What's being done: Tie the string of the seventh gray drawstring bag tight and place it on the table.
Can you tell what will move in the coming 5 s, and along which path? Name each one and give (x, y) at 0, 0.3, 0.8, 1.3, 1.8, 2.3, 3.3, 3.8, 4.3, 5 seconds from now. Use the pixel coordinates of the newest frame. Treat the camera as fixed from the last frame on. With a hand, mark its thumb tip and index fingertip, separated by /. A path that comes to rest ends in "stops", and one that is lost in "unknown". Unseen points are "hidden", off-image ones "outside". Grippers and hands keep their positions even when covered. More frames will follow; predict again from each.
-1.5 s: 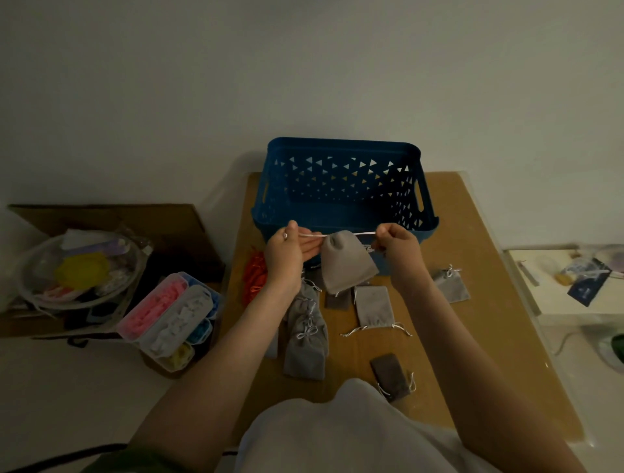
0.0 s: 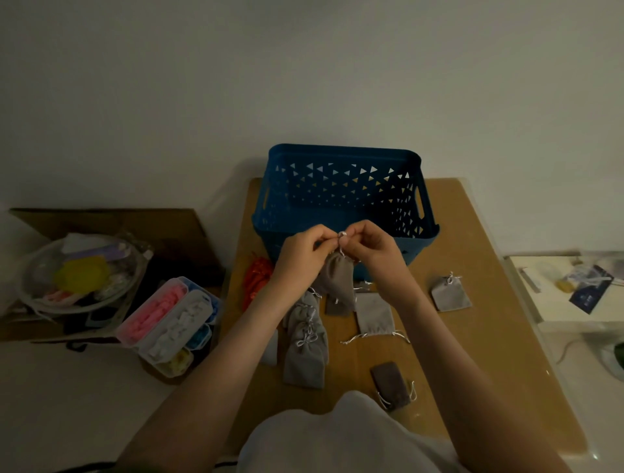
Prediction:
gray drawstring bag: (337, 280) (358, 286) (332, 270) (333, 281) (343, 270) (337, 279) (327, 283) (329, 280) stops
left hand: (337, 239)/(337, 241) (348, 250)/(352, 248) (339, 234)/(338, 240) (341, 234)/(339, 240) (331, 231)/(338, 238) (332, 233)/(332, 240) (334, 234)/(342, 246) (334, 227)/(342, 231) (328, 223)/(338, 230) (336, 220)/(338, 227)
right hand: (342, 238)/(342, 240) (344, 238)/(349, 239) (342, 242)/(339, 250) (337, 244)/(336, 267) (344, 250)/(345, 268) (344, 245)/(339, 251) (342, 240)/(346, 240) (338, 233)/(335, 245) (340, 228)/(341, 237) (341, 230)/(338, 240)

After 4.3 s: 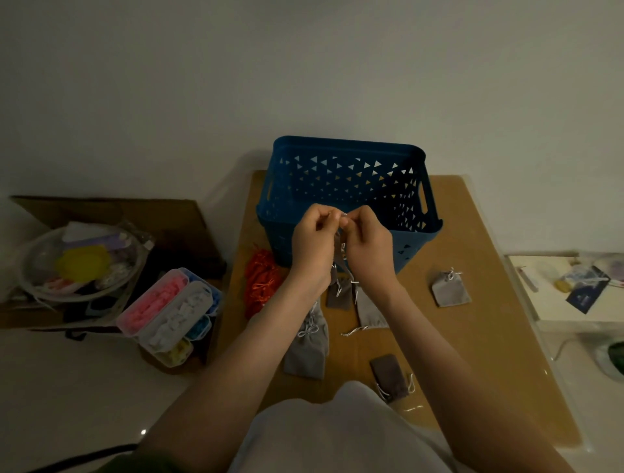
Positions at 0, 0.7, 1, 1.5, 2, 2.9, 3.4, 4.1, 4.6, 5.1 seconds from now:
gray drawstring bag: (338, 268) (337, 268) (353, 267) (351, 273) (344, 276) (334, 295) (321, 299) (324, 295) (260, 346) (253, 350)
left hand: (334, 214)/(343, 221) (342, 211)/(343, 219) (343, 217)/(352, 221) (343, 231)/(346, 230) (332, 241)/(339, 232) (329, 259)/(334, 258) (326, 271)/(312, 263) (313, 293)/(306, 301) (272, 312)/(272, 323) (258, 303)/(252, 312)
right hand: (345, 219)/(346, 228) (347, 221)/(343, 231) (345, 222)/(335, 232) (337, 229)/(334, 241) (345, 241)/(346, 253) (337, 260)/(339, 266) (329, 268)/(329, 276) (331, 271)/(326, 279) (277, 315)/(276, 309) (291, 321)/(288, 315)

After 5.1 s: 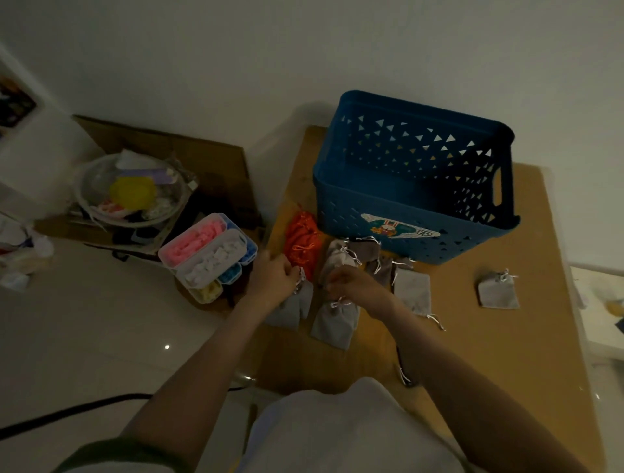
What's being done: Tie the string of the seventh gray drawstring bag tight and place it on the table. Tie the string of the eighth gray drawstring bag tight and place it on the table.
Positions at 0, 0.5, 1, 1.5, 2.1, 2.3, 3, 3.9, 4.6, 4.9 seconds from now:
gray drawstring bag: (412, 293) (412, 293) (419, 290) (416, 290) (411, 281) (408, 275) (397, 243) (404, 248) (420, 251) (435, 265)
left hand: (298, 266)/(290, 273) (391, 285)/(389, 286) (403, 292)/(399, 289) (397, 306)/(394, 281) (395, 262)/(393, 274) (387, 246)/(387, 258) (366, 228)/(350, 247) (391, 225)/(399, 233) (404, 217)/(409, 233) (416, 213)/(415, 233)
right hand: (328, 291)/(326, 284) (416, 303)/(437, 293) (414, 305)/(433, 306) (425, 299)/(426, 297) (426, 255)/(420, 250) (418, 238)/(405, 249) (444, 239)/(436, 249) (395, 221)/(402, 221) (400, 202)/(404, 213) (410, 192)/(410, 209)

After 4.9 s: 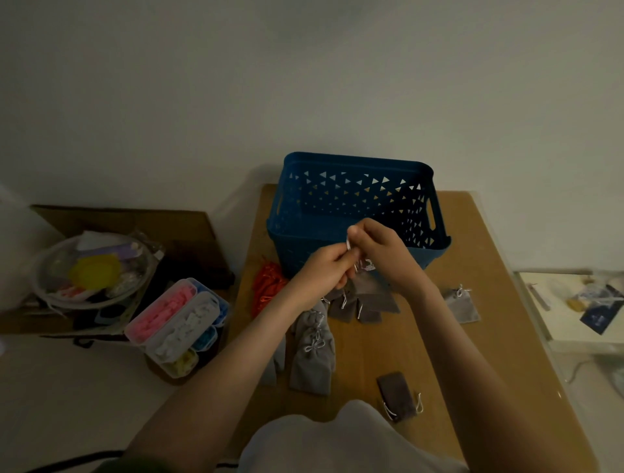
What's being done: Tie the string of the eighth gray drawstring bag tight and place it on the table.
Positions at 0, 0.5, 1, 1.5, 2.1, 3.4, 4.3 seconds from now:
gray drawstring bag: (371, 291) (356, 283) (352, 274) (357, 288) (354, 285) (358, 272) (336, 264)
left hand: (357, 248)/(359, 266) (339, 242)/(350, 260) (346, 244)/(352, 262) (350, 244)/(353, 246) (337, 246)/(338, 241) (331, 235)/(331, 241) (356, 215)/(354, 221)
right hand: (346, 231)/(350, 245) (345, 253)/(347, 246) (358, 238)/(360, 227) (352, 257)/(352, 260) (346, 243)/(336, 246) (374, 228)/(374, 224) (353, 234)/(350, 248)

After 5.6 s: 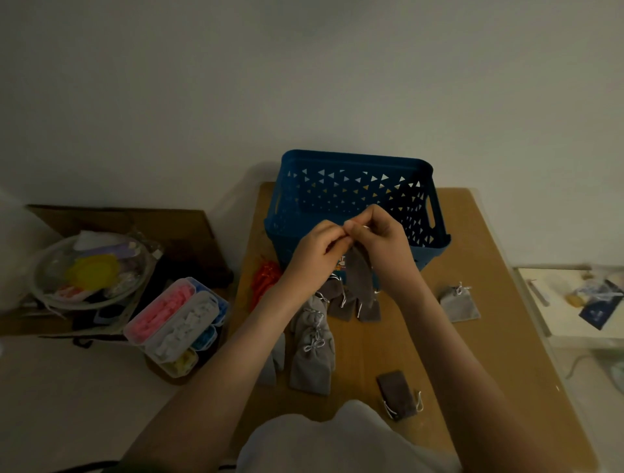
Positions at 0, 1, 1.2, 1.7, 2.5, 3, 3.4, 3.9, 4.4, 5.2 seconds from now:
gray drawstring bag: (359, 273) (323, 270) (318, 277) (319, 277) (344, 265) (334, 269) (335, 264) (337, 255) stops
left hand: (349, 238)/(351, 240) (339, 221)/(349, 231) (345, 228)/(348, 248) (345, 233)/(350, 245) (340, 223)/(337, 227) (341, 226)/(343, 230) (338, 226)/(347, 243) (335, 220)/(334, 241) (340, 218)/(342, 235) (346, 219)/(353, 224)
right hand: (347, 224)/(352, 232) (363, 228)/(354, 235) (353, 229)/(341, 231) (348, 226)/(350, 235) (375, 224)/(375, 241) (353, 225)/(351, 240) (342, 227)/(339, 220) (349, 221)/(346, 226) (353, 221)/(354, 226) (347, 226)/(347, 242)

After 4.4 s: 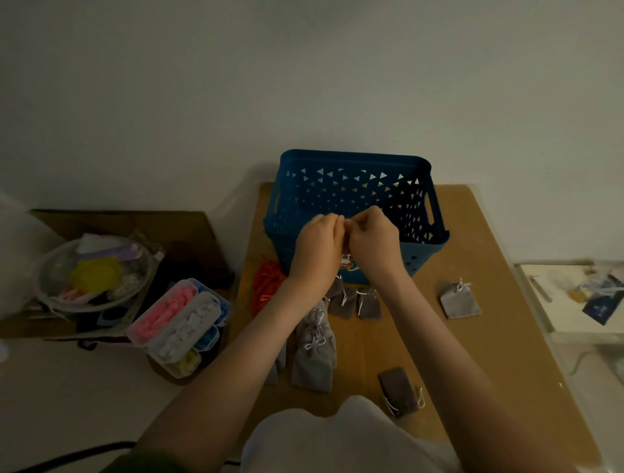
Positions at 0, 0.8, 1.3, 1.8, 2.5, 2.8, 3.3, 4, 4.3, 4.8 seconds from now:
gray drawstring bag: (335, 254) (334, 256) (312, 261) (308, 270) (306, 299) (296, 308) (253, 353) (260, 370) (266, 369) (271, 368)
left hand: (337, 215)/(340, 232) (343, 217)/(350, 221) (337, 219)/(348, 222) (333, 237)/(335, 238) (308, 259)/(315, 250) (284, 282)/(297, 277) (255, 316)/(248, 307) (249, 348)/(252, 344) (244, 358)/(247, 362) (253, 345)/(249, 351)
right hand: (350, 219)/(351, 223) (345, 224)/(344, 240) (340, 228)/(348, 248) (333, 238)/(336, 251) (316, 261)/(319, 278) (302, 274)/(307, 285) (261, 322)/(265, 329) (261, 358)/(265, 356) (284, 351)/(287, 354) (279, 347)/(279, 355)

